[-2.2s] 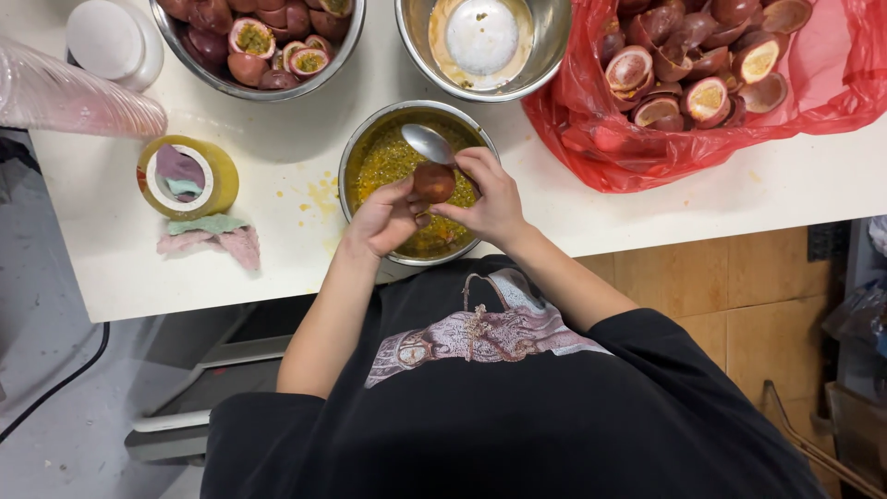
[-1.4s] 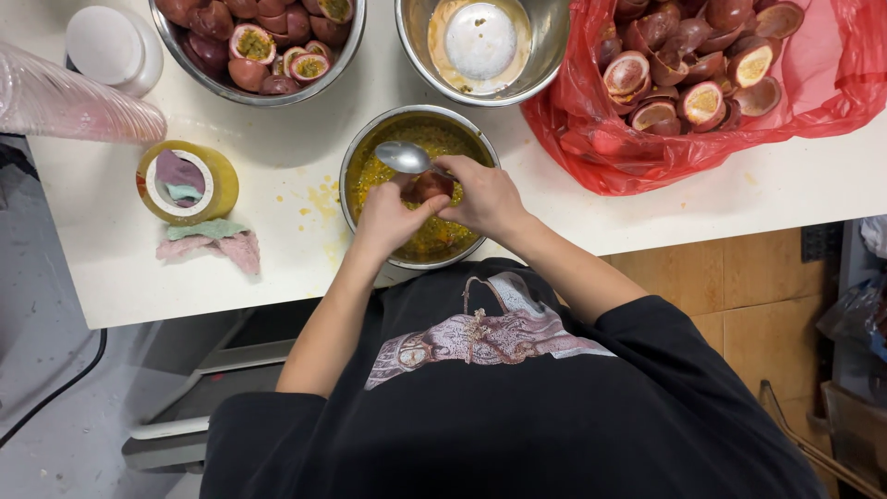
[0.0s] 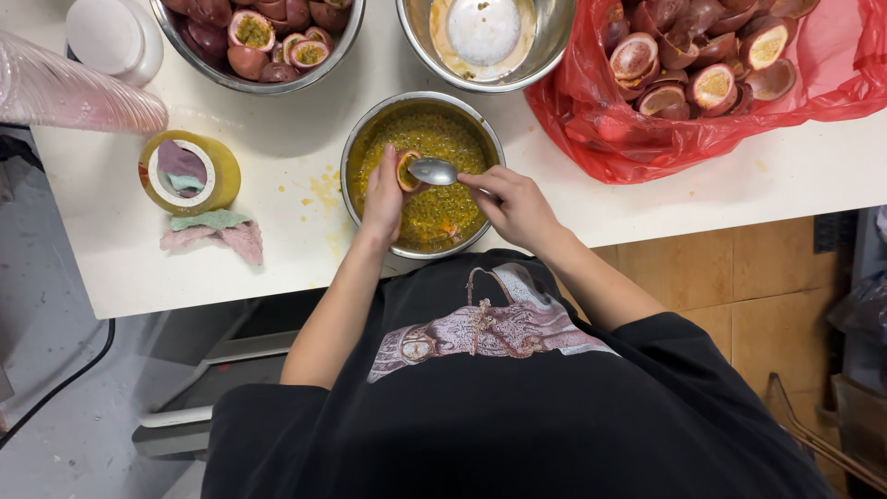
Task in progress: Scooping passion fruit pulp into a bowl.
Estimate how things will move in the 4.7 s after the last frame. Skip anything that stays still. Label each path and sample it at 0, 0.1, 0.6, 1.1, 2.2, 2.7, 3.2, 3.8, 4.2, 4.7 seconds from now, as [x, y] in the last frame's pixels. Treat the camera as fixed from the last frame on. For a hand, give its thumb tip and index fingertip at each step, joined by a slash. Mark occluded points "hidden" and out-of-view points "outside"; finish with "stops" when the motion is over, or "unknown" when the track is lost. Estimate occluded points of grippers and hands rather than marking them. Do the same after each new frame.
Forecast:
metal spoon: [437, 172] [434, 172] [423, 161] [450, 183] [441, 179] [445, 191] [432, 194] [431, 181] [436, 183] [441, 193]
brownish passion fruit half: [409, 171] [410, 171] [405, 159] [409, 164] [427, 162] [424, 165] [422, 167] [416, 162] [423, 171] [426, 180]
left hand: [386, 149]/[419, 157] [389, 147]/[417, 149] [391, 138]/[417, 141] [398, 146]/[416, 149] [427, 145]/[434, 147] [435, 178]/[442, 174] [415, 152]/[432, 157] [408, 146]/[423, 150] [418, 163]/[432, 163] [424, 163]/[436, 164]
right hand: [476, 194]/[462, 177] [473, 196]/[459, 179] [458, 182]/[443, 168] [487, 203]/[469, 187] [467, 192]/[456, 184] [484, 202]/[469, 199] [479, 217]/[450, 204] [463, 200]/[447, 184] [472, 205]/[457, 197] [466, 211]/[455, 197]

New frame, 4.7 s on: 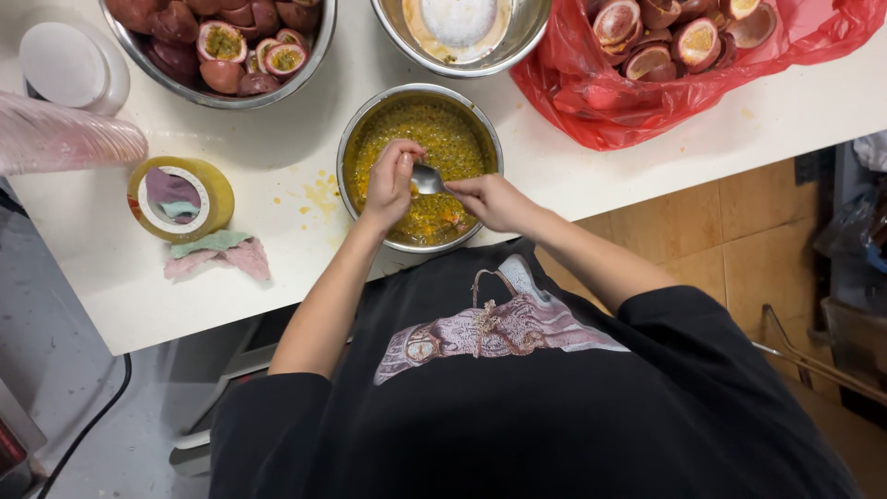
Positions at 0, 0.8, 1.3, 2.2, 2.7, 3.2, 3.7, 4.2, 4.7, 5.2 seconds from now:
metal spoon: [430, 180] [446, 189] [422, 182] [395, 191] [393, 185] [381, 196] [396, 190] [392, 183] [393, 194] [393, 191]
brownish passion fruit half: [412, 169] [400, 160] [402, 164] [365, 177] [347, 173] [344, 171] [344, 170] [347, 175] [356, 177] [347, 171]
left hand: [408, 153]/[420, 151] [390, 141]/[408, 141] [401, 156]/[410, 154] [377, 170]/[369, 148] [360, 163]/[350, 152] [360, 161]/[347, 152] [352, 159]/[344, 148] [363, 170]/[349, 160] [372, 168]/[358, 157] [360, 164]/[348, 155]
right hand: [458, 195]/[445, 182] [489, 195]/[467, 192] [459, 198]/[437, 181] [425, 211]/[411, 198] [426, 210]/[412, 195] [415, 218]/[402, 205] [427, 213]/[413, 198] stops

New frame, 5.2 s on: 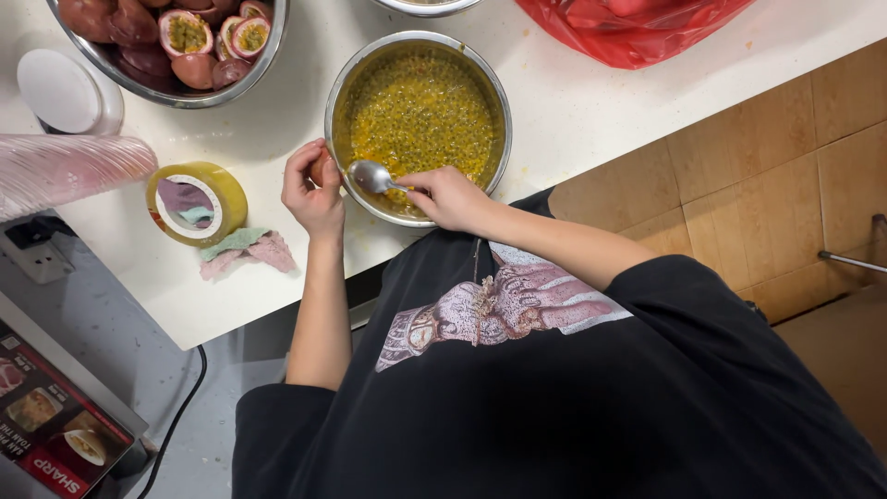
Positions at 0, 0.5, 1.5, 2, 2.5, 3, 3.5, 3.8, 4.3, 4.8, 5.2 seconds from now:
metal spoon: [374, 177] [375, 179] [374, 179] [367, 185] [366, 185] [376, 167] [399, 142] [358, 140] [459, 66] outside [530, 38]
brownish passion fruit half: [322, 168] [321, 169] [319, 171] [321, 172] [318, 170] [308, 169] [314, 172] [388, 174] [545, 7] outside outside
left hand: [332, 158]/[319, 151] [331, 159]/[319, 152] [330, 158]/[317, 152] [331, 160]/[319, 152] [328, 159]/[317, 151] [292, 165]/[288, 152] [279, 149]/[314, 137] [357, 153]/[384, 141] [255, 110]/[239, 98] [284, 65]/[252, 24] [275, 72]/[245, 26]
right hand: [411, 195]/[396, 182] [412, 195]/[395, 181] [414, 198]/[393, 183] [411, 205]/[389, 188] [411, 205]/[390, 189] [416, 187]/[402, 174] [432, 188]/[425, 156] [401, 205]/[386, 121] outside [543, 66]/[573, 14] [518, 111]/[543, 55]

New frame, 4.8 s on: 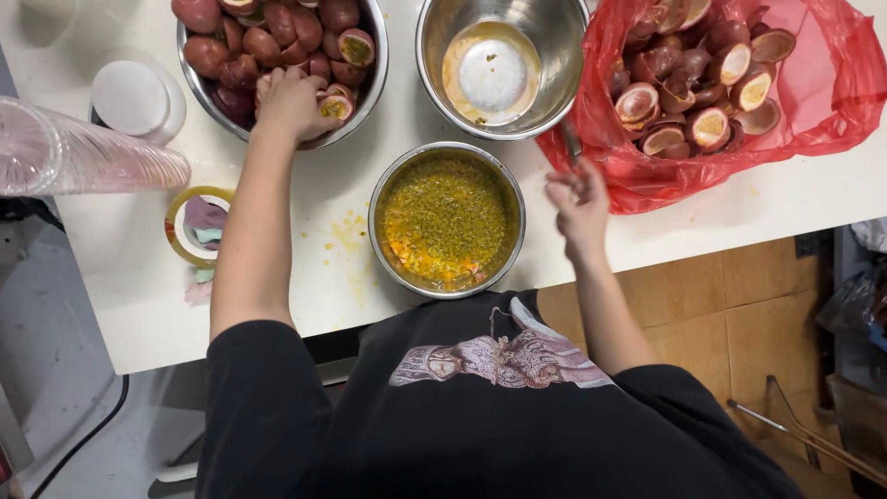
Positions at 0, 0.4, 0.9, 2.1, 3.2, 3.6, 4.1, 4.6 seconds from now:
metal spoon: [571, 143] [547, 166] [512, 201] [461, 219] [450, 229] [434, 229] [432, 226] [433, 238]
purple-red passion fruit half: [333, 108] [329, 104] [343, 136] [442, 226] [430, 214] [426, 208] [423, 206] [422, 215]
left hand: [337, 126]/[322, 89] [329, 129]/[317, 88] [367, 148]/[347, 109] [428, 196]/[447, 202] [432, 196]/[439, 196] [424, 189]/[431, 188] [421, 186]/[429, 183] [418, 194]/[427, 192]
right hand: [551, 187]/[576, 159] [528, 214]/[552, 180] [504, 235]/[518, 196] [495, 248]/[481, 221] [482, 246]/[463, 227] [463, 249]/[448, 232] [463, 249]/[448, 232] [464, 256]/[449, 238]

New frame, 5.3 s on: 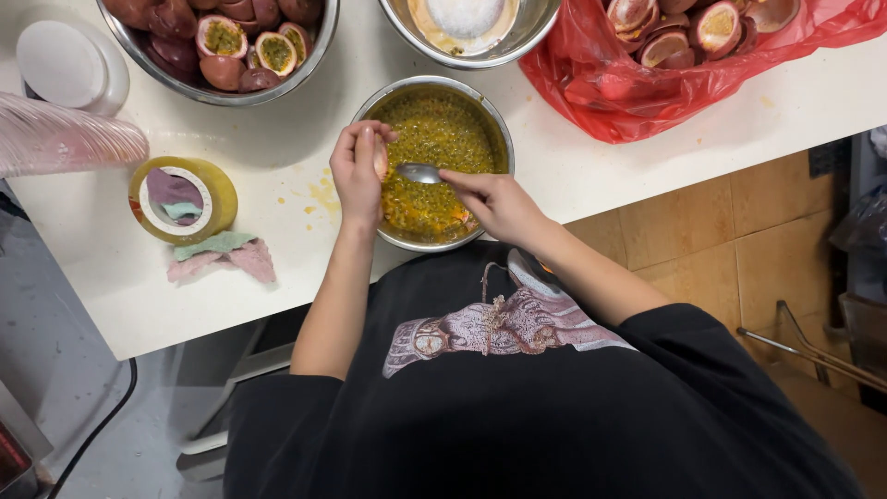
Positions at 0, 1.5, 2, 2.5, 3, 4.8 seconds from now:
metal spoon: [421, 173] [382, 175] [394, 177] [383, 182] [378, 193] outside
purple-red passion fruit half: [378, 157] [340, 170] [351, 166] [341, 168] [341, 168] outside
left hand: [363, 130]/[378, 127] [337, 155]/[336, 144] [357, 150]/[356, 141] [329, 153]/[335, 142] [333, 156]/[336, 144] outside
right hand: [461, 196]/[442, 172] [422, 206]/[395, 179] [432, 205]/[407, 179] [418, 207]/[397, 183] [419, 222]/[393, 196] outside

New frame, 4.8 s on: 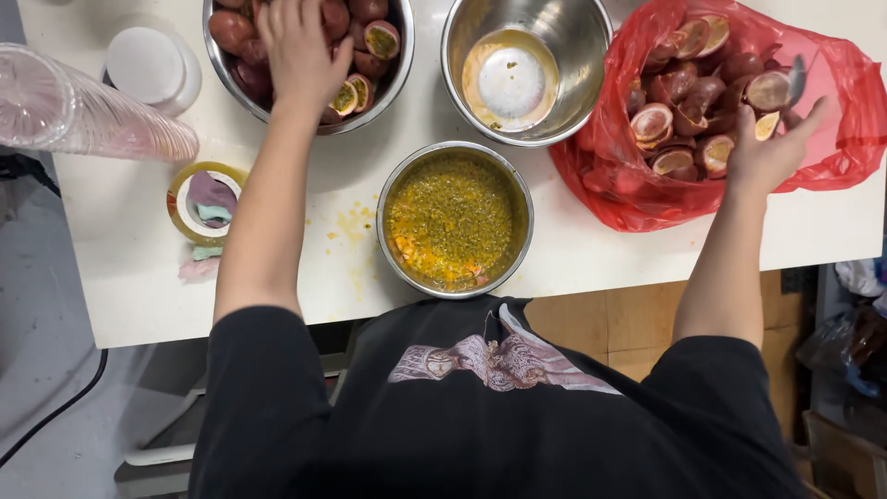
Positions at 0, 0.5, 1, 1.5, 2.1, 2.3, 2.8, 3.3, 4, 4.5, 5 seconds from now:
metal spoon: [794, 83] [717, 169] [498, 181] [448, 233] [427, 241] [419, 253] [425, 238] [417, 254] [431, 251] [424, 258] [404, 264]
dark purple passion fruit half: hidden outside [401, 184] [395, 221] [414, 226] [411, 221] [410, 220] [406, 226] [397, 230] [384, 227] [348, 238]
left hand: [343, 40]/[316, 1] outside [411, 188]/[415, 167] [369, 204]/[394, 196] [402, 208]/[426, 206] [407, 201]/[425, 207] [406, 203]/[424, 208] [402, 212]/[419, 216] [390, 208]/[409, 209] [365, 205]/[388, 201] [365, 248]/[356, 219]
right hand: [743, 124]/[827, 98] [679, 194]/[718, 180] [517, 224]/[519, 201] [475, 269]/[472, 246] [462, 264]/[449, 247] [457, 271]/[444, 258] [455, 260]/[444, 246] [448, 277]/[434, 262] [462, 277]/[447, 261] [457, 285]/[442, 267] [437, 284]/[423, 267]

